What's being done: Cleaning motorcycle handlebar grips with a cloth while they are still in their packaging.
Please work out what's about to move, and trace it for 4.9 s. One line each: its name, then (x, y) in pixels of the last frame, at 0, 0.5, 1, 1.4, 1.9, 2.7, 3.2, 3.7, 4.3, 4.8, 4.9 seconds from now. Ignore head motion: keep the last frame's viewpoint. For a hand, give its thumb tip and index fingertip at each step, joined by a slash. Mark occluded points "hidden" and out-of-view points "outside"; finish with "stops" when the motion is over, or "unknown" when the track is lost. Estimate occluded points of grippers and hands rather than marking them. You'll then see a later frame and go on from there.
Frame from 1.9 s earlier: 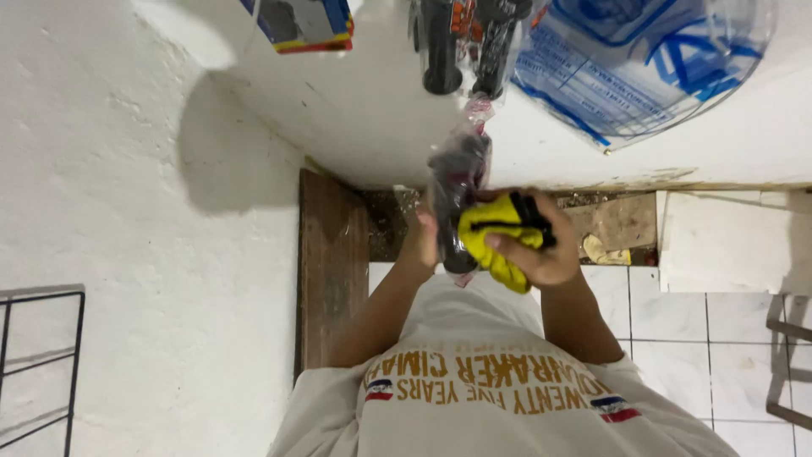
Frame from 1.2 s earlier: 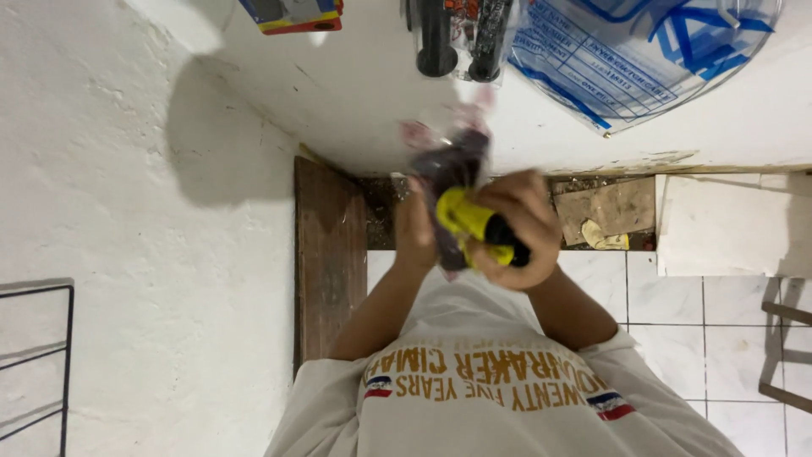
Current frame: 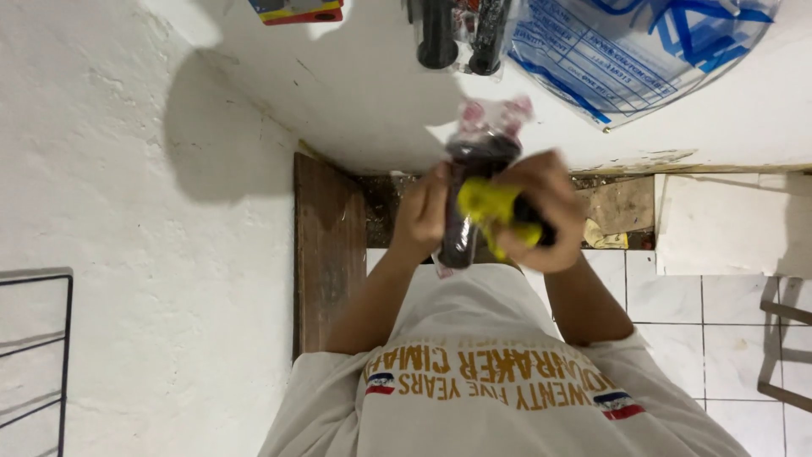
black handlebar grips in clear bag with red print: (472, 175) (471, 190) (474, 196) (464, 178) (440, 170) (457, 169) (464, 177) (463, 174) (457, 183) (441, 176) (447, 179)
yellow cloth with black trim: (502, 213) (508, 199) (499, 193) (487, 219) (486, 259) (505, 240) (538, 238) (506, 226) (516, 219) (511, 238) (513, 240)
left hand: (436, 174)/(463, 182) (447, 172)/(463, 182) (453, 174)/(462, 171) (437, 170)/(452, 173) (400, 160)/(444, 173) (440, 173)/(443, 157) (457, 208)/(459, 175) (448, 189)/(457, 164) (418, 190)/(464, 184) (393, 166)/(468, 143) (401, 174)/(468, 159)
right hand: (492, 223)/(502, 201) (500, 205)/(511, 169) (484, 198)/(499, 161) (474, 236)/(481, 205) (484, 272)/(472, 248) (509, 246)/(486, 205) (544, 240)/(519, 198) (495, 222)/(524, 190) (510, 213)/(538, 185) (501, 235)/(525, 198) (503, 232)/(530, 199)

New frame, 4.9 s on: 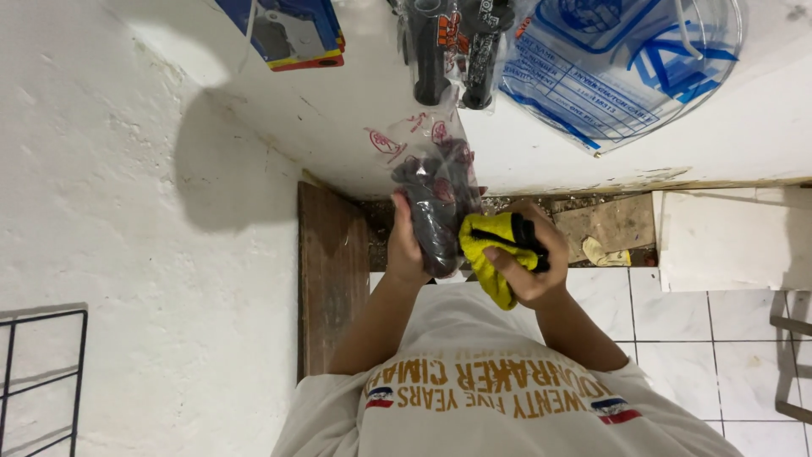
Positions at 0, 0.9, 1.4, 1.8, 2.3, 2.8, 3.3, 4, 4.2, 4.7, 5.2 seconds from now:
black handlebar grips in clear bag with red print: (435, 197) (452, 202) (477, 213) (442, 193) (458, 203) (439, 195) (415, 190) (457, 217) (446, 187) (450, 196) (450, 199)
yellow cloth with black trim: (500, 253) (505, 203) (537, 200) (490, 235) (515, 239) (499, 241) (502, 254) (490, 226) (473, 283) (486, 236) (496, 214)
left hand: (391, 194)/(455, 177) (429, 215)/(449, 184) (459, 219)/(479, 191) (412, 200)/(448, 182) (416, 201)/(449, 193) (395, 185)/(438, 178) (370, 179)/(425, 162) (431, 200)/(473, 186) (407, 178)/(449, 171) (410, 196)/(462, 194) (414, 195)/(458, 194)
right hand: (491, 246)/(513, 213) (495, 202)/(515, 177) (521, 197)/(555, 172) (485, 238)/(499, 220) (508, 242)/(533, 217) (493, 234)/(514, 214) (495, 255)/(500, 233) (479, 244)/(490, 205) (462, 300)/(455, 266) (475, 257)/(480, 229) (475, 234)/(486, 203)

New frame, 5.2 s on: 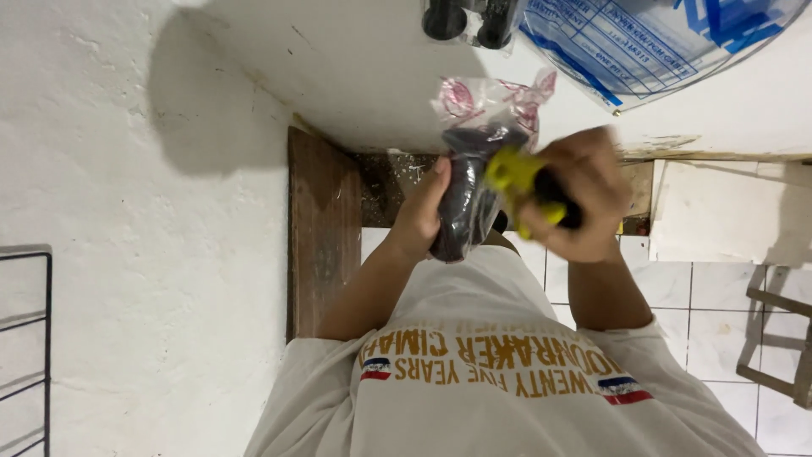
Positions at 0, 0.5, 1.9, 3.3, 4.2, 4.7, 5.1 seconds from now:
black handlebar grips in clear bag with red print: (477, 170) (486, 177) (455, 164) (476, 187) (471, 178) stops
yellow cloth with black trim: (530, 189) (545, 187) (515, 244) (563, 195) (547, 196) (528, 220) (540, 215)
left hand: (439, 162)/(486, 165) (452, 167)/(502, 161) (411, 139)/(467, 136) (435, 161)/(478, 164) (432, 156)/(475, 154) (428, 146)/(480, 147) (425, 147)/(480, 145)
right hand: (505, 209)/(520, 177) (515, 202)/(534, 171) (510, 261)/(500, 229) (554, 195)/(572, 164) (525, 208)/(539, 177) (514, 235)/(518, 199) (523, 231)/(526, 197)

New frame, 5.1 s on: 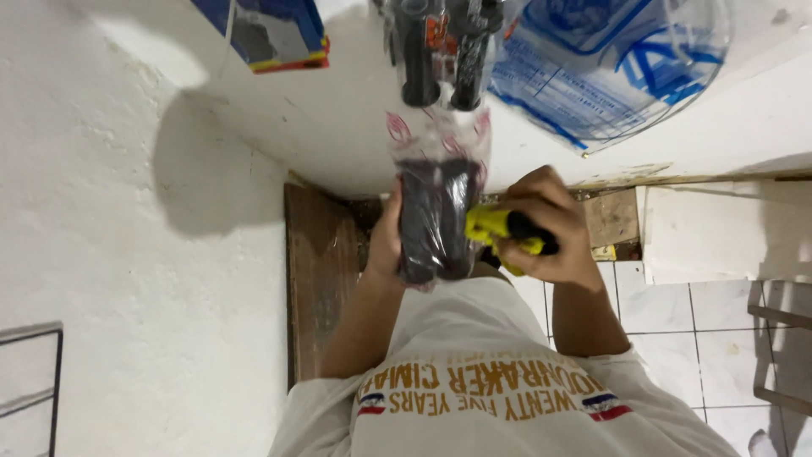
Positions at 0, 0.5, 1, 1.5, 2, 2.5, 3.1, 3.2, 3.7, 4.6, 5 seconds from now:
black handlebar grips in clear bag with red print: (438, 203) (437, 194) (433, 200) (429, 201) (422, 194) (440, 208) (439, 212) (426, 200) (423, 194) (456, 201) (463, 186)
yellow cloth with black trim: (509, 234) (521, 238) (498, 248) (495, 273) (491, 271) (506, 248) (514, 254) (506, 275) (508, 264) (523, 200) (585, 246)
left hand: (396, 180)/(447, 174) (445, 200)/(447, 182) (440, 205)/(432, 172) (434, 210)/(427, 172) (427, 202)/(423, 169) (439, 221)/(442, 188) (439, 222)/(443, 194) (431, 204)/(431, 182) (429, 201)/(423, 172) (451, 222)/(437, 188) (456, 209)/(440, 171)
right hand: (495, 250)/(493, 218) (511, 243)/(513, 211) (491, 261)/(491, 227) (490, 291)/(485, 258) (486, 298)/(482, 262) (498, 256)/(506, 219) (511, 263)/(508, 230) (504, 292)/(493, 264) (508, 275)/(502, 238) (517, 206)/(530, 171) (564, 254)/(546, 207)

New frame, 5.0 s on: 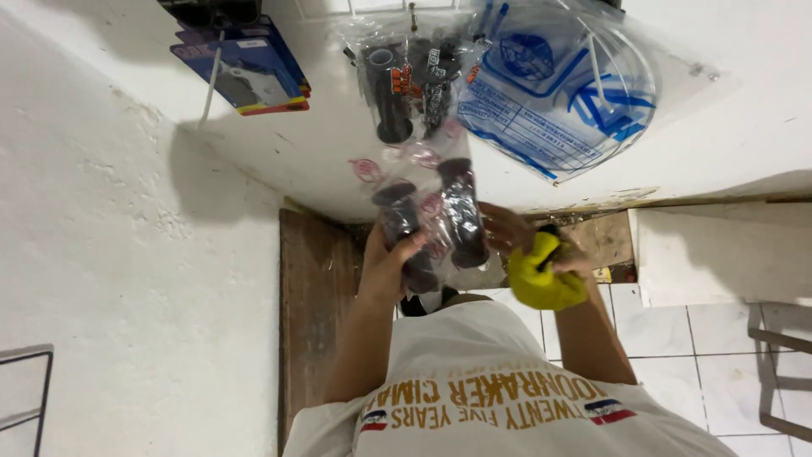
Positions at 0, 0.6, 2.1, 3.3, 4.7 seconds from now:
black handlebar grips in clear bag with red print: (431, 216) (527, 186) (484, 202) (462, 197) (470, 212)
yellow cloth with black trim: (546, 272) (534, 267) (546, 246) (549, 222) (564, 232)
left hand: (423, 238)/(410, 202) (497, 229)/(483, 186) (476, 239)/(490, 210) (436, 220)/(454, 200) (423, 222)/(456, 202)
right hand: (527, 279)/(510, 235) (526, 266)/(532, 232) (530, 245)/(542, 222) (543, 225)/(551, 205) (556, 258)/(552, 223)

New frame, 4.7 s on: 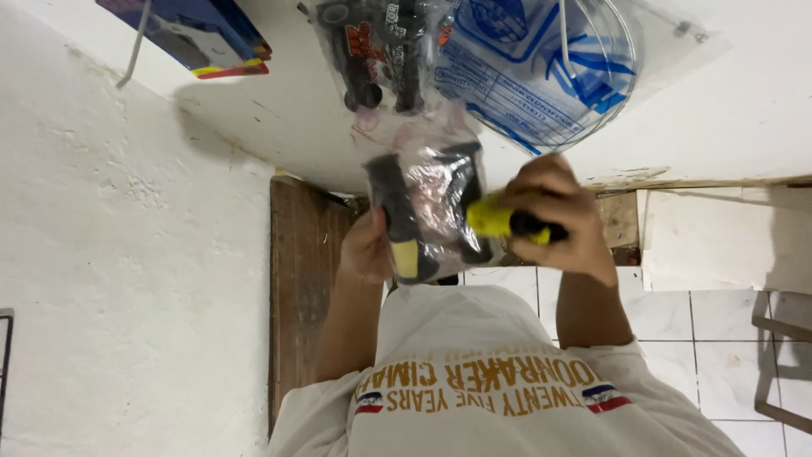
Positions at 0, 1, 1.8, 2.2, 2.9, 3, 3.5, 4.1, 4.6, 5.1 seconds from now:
black handlebar grips in clear bag with red print: (426, 201) (428, 214) (438, 199) (465, 209) (457, 207) (450, 202) (442, 195) (420, 190) (404, 161) (398, 150)
yellow cloth with black trim: (511, 222) (522, 227) (528, 240) (521, 192) (527, 216) (512, 251) (500, 255) (461, 196) (408, 236) (407, 231)
left hand: (377, 210)/(412, 190) (370, 222)/(405, 198) (397, 204)/(444, 181) (446, 223)/(468, 213) (448, 208)/(450, 199) (445, 204)/(441, 196) (429, 202)/(434, 187) (409, 218)/(417, 194) (361, 175)/(400, 162) (355, 161)/(392, 142)
right hand: (503, 249)/(500, 213) (513, 242)/(506, 213) (521, 255)/(516, 224) (506, 215)/(513, 181) (517, 233)/(523, 200) (506, 269)/(502, 238) (499, 270)/(492, 242) (449, 215)/(457, 180) (411, 261)/(410, 222) (403, 251)/(396, 213)

